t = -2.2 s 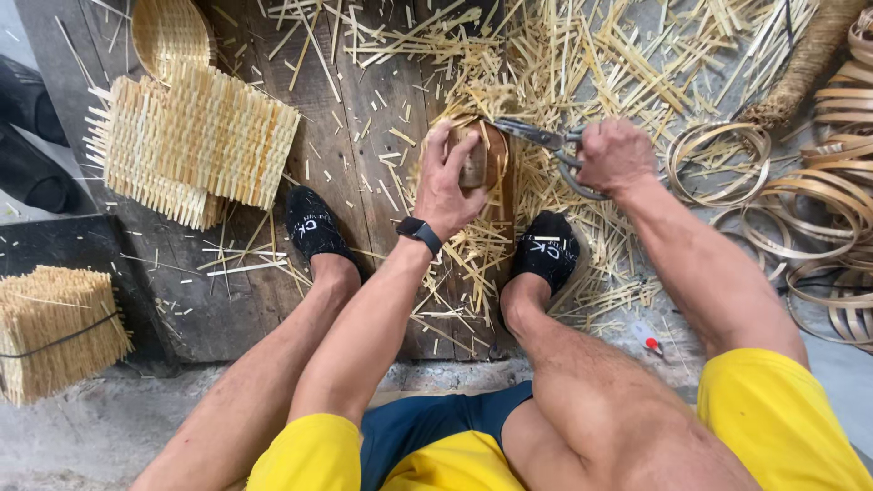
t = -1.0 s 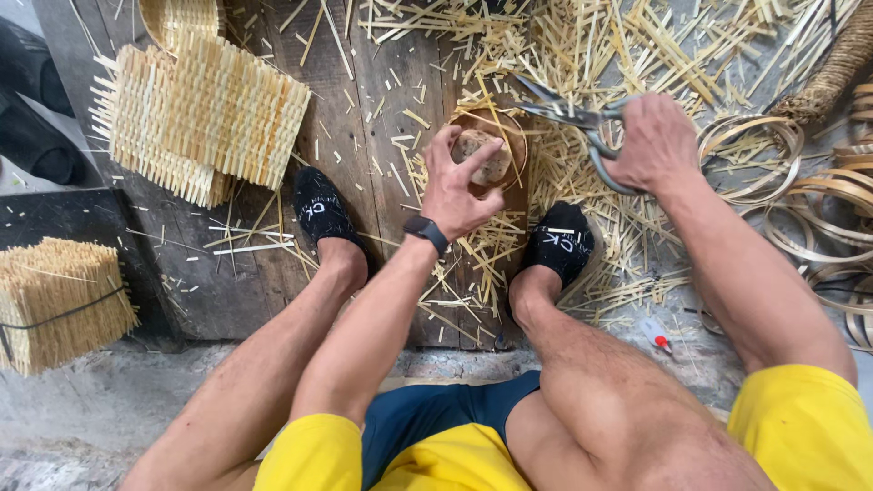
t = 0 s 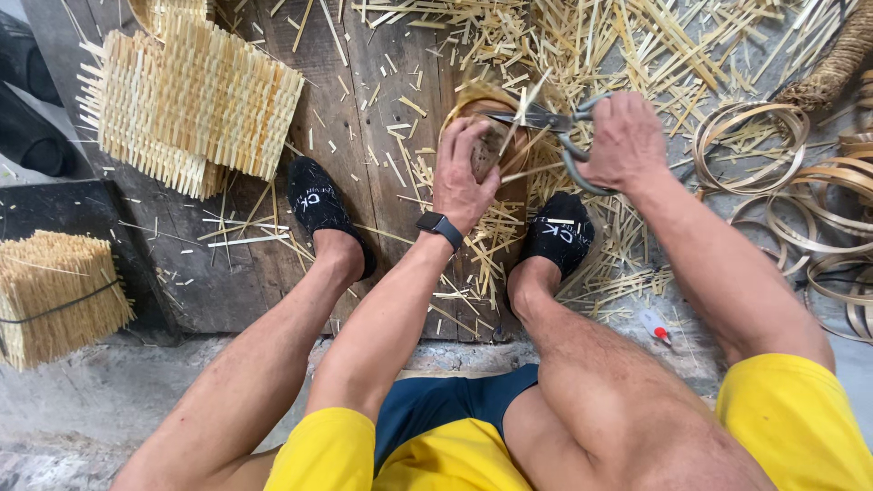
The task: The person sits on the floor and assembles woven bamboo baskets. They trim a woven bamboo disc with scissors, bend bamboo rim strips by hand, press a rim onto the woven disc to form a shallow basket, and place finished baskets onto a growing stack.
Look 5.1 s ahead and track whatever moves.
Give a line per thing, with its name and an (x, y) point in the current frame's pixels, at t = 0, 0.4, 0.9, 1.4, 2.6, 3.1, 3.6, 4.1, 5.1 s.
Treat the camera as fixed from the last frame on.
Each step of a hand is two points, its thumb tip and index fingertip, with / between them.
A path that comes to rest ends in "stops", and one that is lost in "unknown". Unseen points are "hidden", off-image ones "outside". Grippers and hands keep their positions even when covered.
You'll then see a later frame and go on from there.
large metal scissors: (559, 123) (554, 121) (546, 117) (574, 106) (637, 83) stops
round wooden mold with block handle: (483, 145) (487, 142) (486, 147) (486, 148) (476, 174) (476, 154) (478, 161) (475, 162) (545, 133)
shallow woven bamboo basket: (486, 134) (485, 137) (484, 141) (483, 144) (488, 175) (485, 165) (486, 172) (464, 160) hidden
left hand: (493, 168)/(477, 120) (477, 172)/(486, 119) (461, 173)/(498, 132) (460, 173)/(501, 146) (481, 133)/(476, 127) (449, 158)/(456, 159) (451, 184)/(457, 184) (443, 168)/(439, 153) outside
right hand: (577, 146)/(615, 131) (587, 136)/(613, 122) (562, 150)/(605, 108) (590, 133)/(624, 121) (517, 155)/(524, 149) (522, 157)/(523, 159) (519, 178)/(520, 181) (511, 165)/(522, 162) (565, 120)/(532, 119)

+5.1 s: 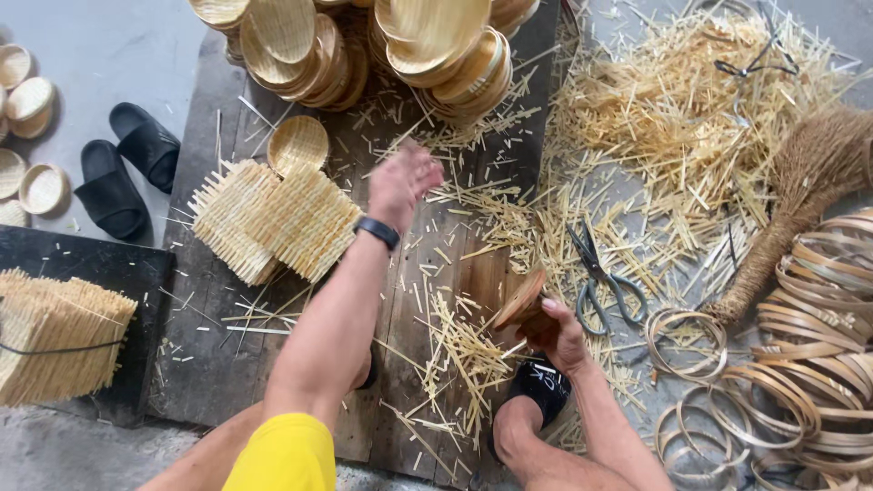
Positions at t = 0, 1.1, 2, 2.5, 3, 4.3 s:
round wooden mold with block handle: (529, 310) (484, 306) (484, 306) (484, 306) (484, 306) hidden
woven bamboo mat: (303, 222) (316, 214) (466, 291) stops
bamboo rim ring: hidden hidden (680, 348) (687, 362) (694, 368) (641, 390)
left hand: (406, 151)/(420, 160) (300, 217)/(307, 208) (429, 290)/(422, 280) (398, 274)/(370, 255) (460, 292)/(443, 266) (578, 317)/(585, 329)
right hand: (548, 302)/(524, 296) (523, 299)/(513, 298) (488, 295)/(500, 288) (637, 389)/(663, 380) (669, 379)/(668, 373) (621, 349)/(638, 342)

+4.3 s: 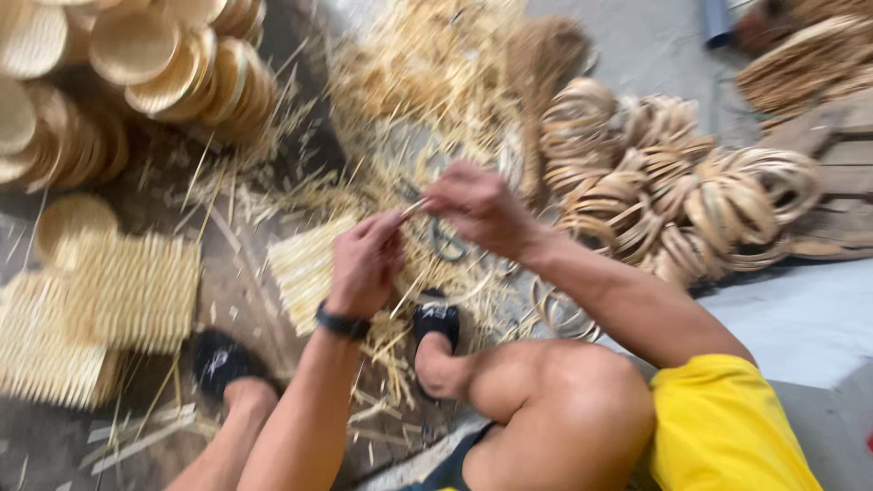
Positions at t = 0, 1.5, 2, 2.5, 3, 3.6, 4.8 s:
woven bamboo mat: (311, 270) (311, 270) (311, 270) (311, 270) (311, 270) (331, 255) (334, 261)
bamboo rim ring: (415, 209) (292, 231) (322, 265) (322, 266) (323, 261) (329, 261) (331, 261)
left hand: (392, 215)/(404, 222) (250, 212)/(267, 216) (296, 280)/(293, 272) (295, 276)/(290, 272) (302, 279)/(297, 276) (324, 236)/(325, 229) (325, 242)/(323, 241)
right hand: (424, 214)/(432, 203) (348, 204)/(342, 210) (360, 249)/(358, 245) (361, 248)/(359, 243) (363, 249)/(366, 241) (347, 302)/(354, 316) (380, 201)/(392, 208)

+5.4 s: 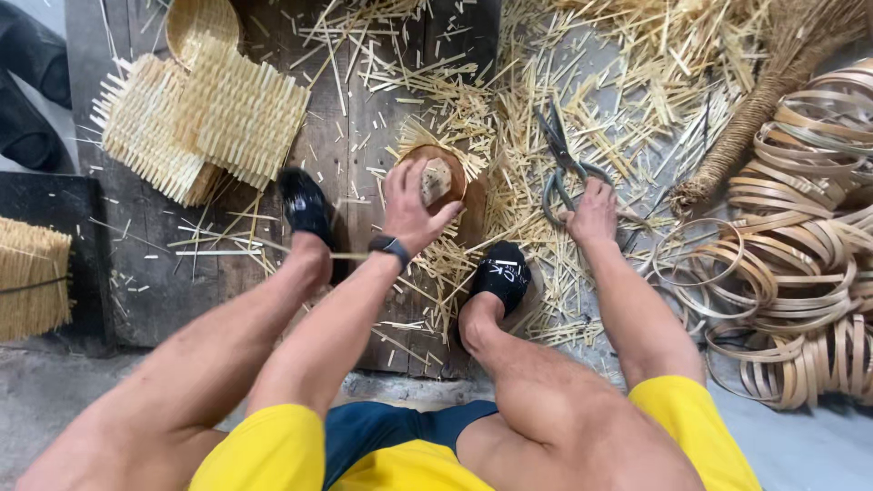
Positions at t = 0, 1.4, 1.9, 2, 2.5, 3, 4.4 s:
large metal scissors: (566, 164) (523, 186) (518, 184) (525, 188) (520, 190) (513, 188) (536, 174)
round wooden mold with block handle: (436, 179) (453, 187) (459, 191) (456, 191) (456, 198) stops
woven bamboo mat: (434, 153) (449, 170) (456, 179) (457, 178) (455, 185) (460, 189) (455, 194)
bamboo rim ring: (432, 177) (451, 187) (459, 190) stops
left hand: (450, 208)/(419, 166) (467, 213)/(464, 179) (457, 215)/(454, 168) (453, 215)/(446, 163) (471, 221)/(474, 175) (463, 223)/(482, 194) (447, 224)/(464, 183)
right hand: (563, 211)/(590, 179) (539, 209)/(563, 196) (541, 206)/(560, 199) (541, 202)/(559, 197) (536, 208)/(560, 195) (539, 211)/(558, 197) (544, 203)/(569, 201)

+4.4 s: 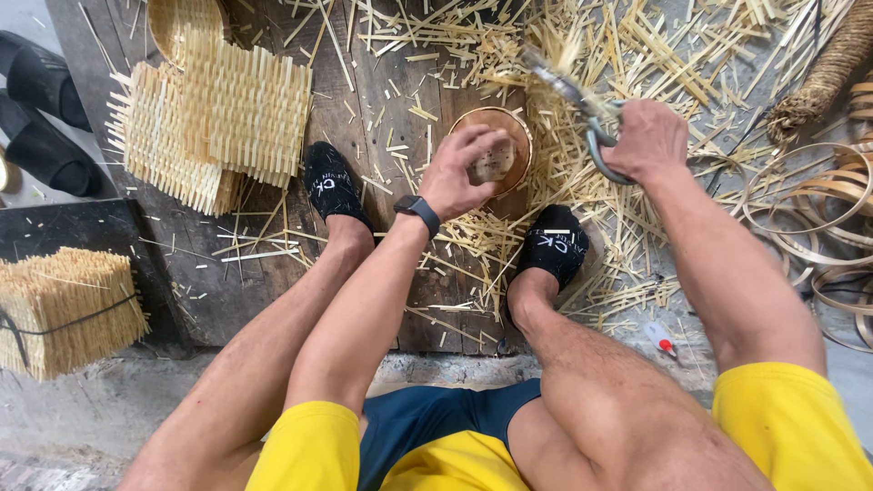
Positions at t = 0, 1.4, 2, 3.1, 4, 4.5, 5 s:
large metal scissors: (587, 106) (627, 100) stops
round wooden mold with block handle: (492, 155) (506, 156) (513, 174) (483, 130) (482, 125) hidden hidden
woven bamboo mat: (490, 150) (494, 144) (508, 135) hidden hidden hidden hidden
woven bamboo mat: (245, 109) (245, 109) (245, 109) (228, 84) (95, 87) (463, 138) (472, 154)
left hand: (485, 186)/(500, 135) (465, 151)/(472, 136) (495, 106)/(497, 109) (259, 119)/(232, 153) (105, 107)/(108, 112) (440, 146)/(430, 139) (439, 171)/(427, 160)
right hand: (599, 141)/(631, 133) (553, 133)/(537, 148) (513, 144)/(495, 157) (503, 148)/(500, 150) (536, 147)/(532, 149) (513, 141)/(521, 130) (511, 162)/(517, 147)

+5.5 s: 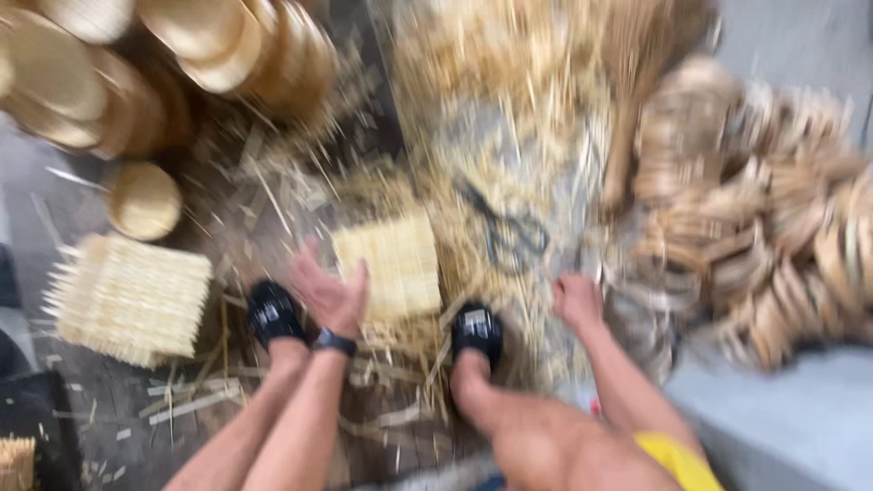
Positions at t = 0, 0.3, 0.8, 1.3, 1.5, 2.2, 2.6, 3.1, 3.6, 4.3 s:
bamboo rim ring: (578, 266) (452, 195) (372, 322) (351, 291) (272, 190) (302, 262) (350, 258) (387, 267) stops
left hand: (360, 264)/(309, 241) (404, 172)/(414, 175) (340, 150)/(349, 224) (324, 166)/(348, 205) (234, 162)/(268, 161) (293, 179)/(279, 215) (319, 206)/(325, 210) (357, 268)/(351, 259) (353, 263)/(345, 259) (361, 261)/(352, 254)
right hand: (554, 285)/(557, 286) (465, 258)/(472, 249) (366, 224)/(368, 216) (343, 218)/(351, 208) (365, 105)/(347, 143) (361, 158)/(400, 195) (411, 220)/(409, 220) (427, 254)/(430, 247) (422, 252)/(424, 247) (419, 251)/(423, 245)

